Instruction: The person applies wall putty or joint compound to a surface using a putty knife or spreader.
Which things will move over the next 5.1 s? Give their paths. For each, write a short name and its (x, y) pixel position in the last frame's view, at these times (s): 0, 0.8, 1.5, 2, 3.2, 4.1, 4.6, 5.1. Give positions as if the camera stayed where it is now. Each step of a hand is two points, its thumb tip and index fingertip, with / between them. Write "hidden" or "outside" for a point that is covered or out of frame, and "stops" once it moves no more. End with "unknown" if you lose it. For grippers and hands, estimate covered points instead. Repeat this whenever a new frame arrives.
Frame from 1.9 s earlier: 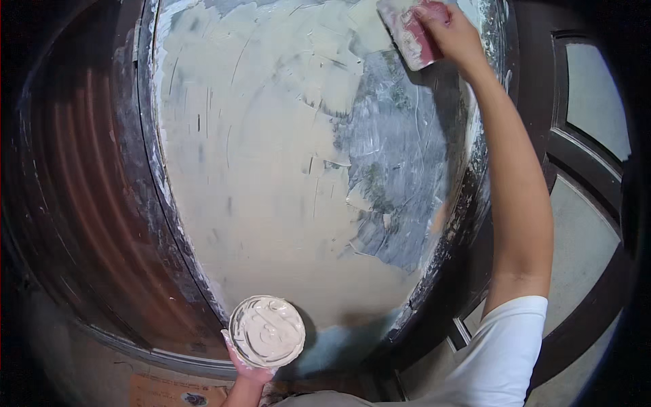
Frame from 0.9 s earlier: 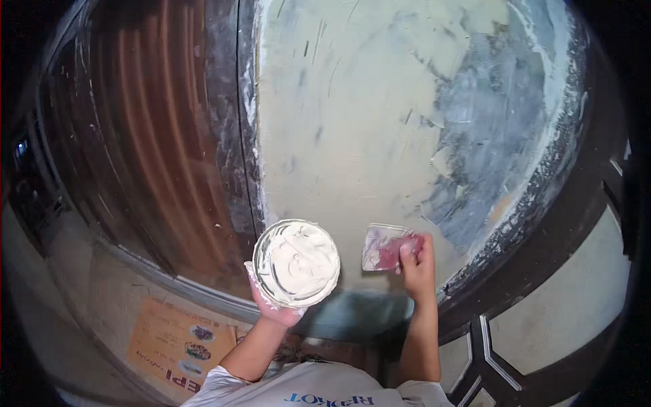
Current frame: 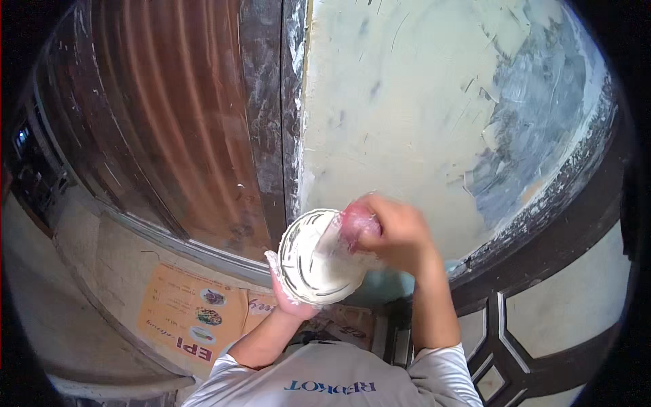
round container of putty: (319, 258) hidden hidden (310, 262) (293, 256) (293, 248) (321, 249) (350, 256)
red putty spreader: (346, 231) (373, 238) (495, 155) (555, 17) (536, 90) (389, 230) (407, 238) (431, 240)
right hand: (363, 235)/(362, 212) (392, 242)/(395, 236) (512, 161)/(526, 139) unknown

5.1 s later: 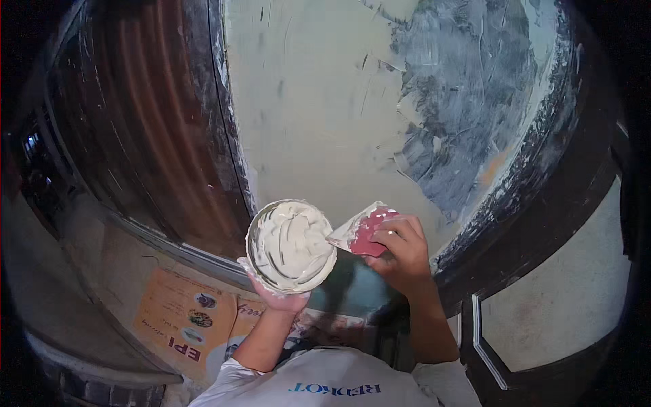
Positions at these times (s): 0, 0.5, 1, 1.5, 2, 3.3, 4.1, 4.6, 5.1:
round container of putty: (291, 246) (315, 257) (317, 256) (310, 253) (309, 253) (307, 256) (312, 266) (310, 266) (297, 260)
red putty spreader: (366, 230) (375, 224) (366, 224) (349, 217) (340, 215) (370, 230) (373, 241) (376, 237) (384, 223)
left hand: (243, 257)/(274, 223) (262, 268)/(298, 234) (266, 266)/(306, 233) (259, 262)/(300, 232) (257, 253)/(299, 230) (262, 250)/(301, 234) (268, 260)/(306, 244) (266, 261)/(301, 244) (254, 252)/(291, 238)
right hand: (370, 255)/(373, 237) (371, 258)/(372, 240) (363, 260)/(364, 241) (346, 254)/(345, 235) (347, 242)/(348, 219) (379, 238)/(380, 227) (383, 247)/(383, 238) (387, 244)/(388, 236) (396, 229)/(400, 223)

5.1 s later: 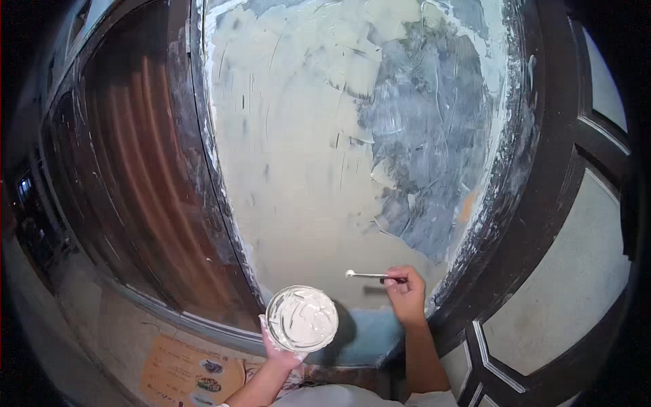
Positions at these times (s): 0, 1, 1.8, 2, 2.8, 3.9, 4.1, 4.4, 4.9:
round container of putty: (301, 318) (269, 313) (257, 320) (257, 320) (251, 320) stops
red putty spreader: (374, 277) (427, 65) (420, 56) (404, 45) (439, 43) (481, 60) (408, 47) (422, 40) (467, 49)
left hand: (262, 315)/(293, 300) (233, 310)/(260, 296) (224, 315)/(253, 300) (224, 314)/(251, 300) (217, 313)/(245, 300) stops
right hand: (386, 280)/(389, 274) (425, 48)/(449, 48) (421, 37)/(451, 38) (402, 29)/(433, 26) (440, 25)/(472, 31) (481, 45)/(505, 55) (410, 28)/(439, 28) (424, 23)/(456, 25) (470, 35)/(498, 48)

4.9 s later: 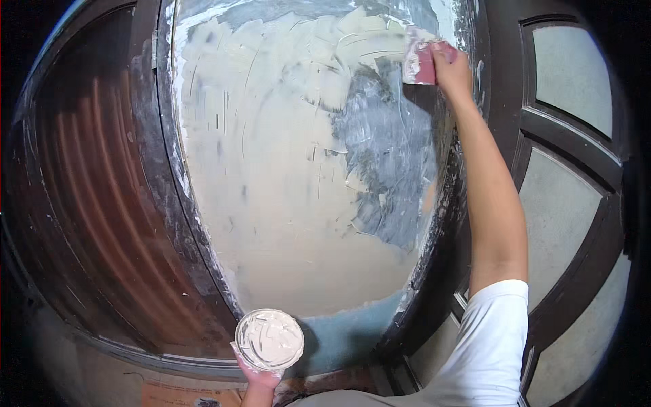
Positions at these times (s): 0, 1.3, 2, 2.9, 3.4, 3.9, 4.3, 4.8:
round container of putty: (270, 340) (269, 335) (258, 337) (276, 334) (289, 333) (310, 326) (327, 325) (337, 327)
red putty spreader: (424, 58) (335, 299) (288, 311) (309, 310) (334, 305) (366, 285) (381, 264) (383, 262)
left hand: (232, 341)/(256, 321) (232, 349)/(250, 321) (222, 360)/(239, 326) (238, 336)/(265, 316) (252, 331)/(281, 312) (274, 330)/(299, 309) (291, 331)/(315, 309) (306, 336)/(324, 314)
right hand: (430, 48)/(450, 55) (350, 293)/(349, 287) (303, 326)/(295, 315) (317, 312)/(318, 305) (345, 305)/(345, 300) (379, 277)/(376, 273) (396, 262)/(397, 254) (394, 260)/(397, 244)

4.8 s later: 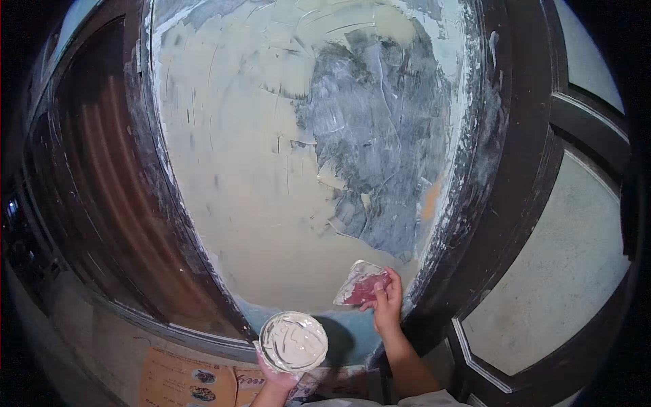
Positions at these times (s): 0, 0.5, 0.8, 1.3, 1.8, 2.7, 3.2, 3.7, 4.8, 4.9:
round container of putty: (293, 342) (275, 336) (259, 330) (251, 324) (254, 324) (259, 324) (257, 325) (254, 325) (262, 325) (261, 326)
red putty spreader: (362, 285) (372, 252) (375, 100) (401, 89) (359, 81) (440, 103) (436, 124) (407, 65) (431, 118) (442, 112)
left hand: (255, 341)/(283, 325) (237, 335)/(265, 320) (223, 325)/(253, 310) (215, 318)/(243, 304) unknown
right hand: (376, 285)/(385, 267) (378, 247)/(391, 232) (378, 86)/(401, 73) (396, 69)/(424, 62) (360, 64)/(386, 48) (450, 88)/(472, 94) (455, 130)/(454, 120) (423, 58)/(435, 37) (451, 120)/(447, 109) (458, 115)/(451, 106)

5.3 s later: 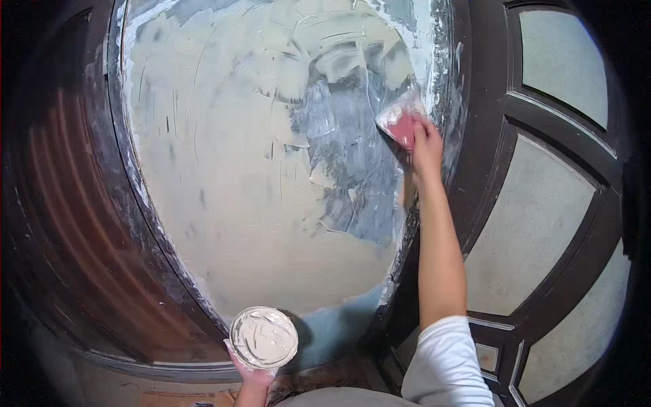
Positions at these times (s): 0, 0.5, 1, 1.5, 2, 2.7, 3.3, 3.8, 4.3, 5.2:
round container of putty: (263, 338) (263, 340) (259, 338) (259, 337) (259, 338) (268, 340) (276, 330) (293, 328) (305, 324) (267, 337)
red putty spreader: (401, 121) (399, 106) (352, 54) (393, 88) (406, 118) (392, 234) (337, 284) (339, 290) (338, 293) (331, 310)
left hand: (226, 340)/(251, 319) (226, 341)/(251, 320) (222, 341)/(245, 320) (223, 340)/(247, 318) (223, 340)/(246, 319) (231, 340)/(255, 321) (237, 339)/(259, 313) (258, 343)/(275, 316) (269, 337)/(289, 311) (232, 357)/(248, 325)
right hand: (419, 121)/(412, 114) (418, 110)/(415, 104) (369, 57)/(366, 52) (411, 94)/(409, 88) (414, 120)/(413, 116) (401, 239)/(402, 230) (354, 289)/(353, 273) (354, 296)/(355, 284) (353, 301)/(353, 291) (342, 296)/(333, 275)

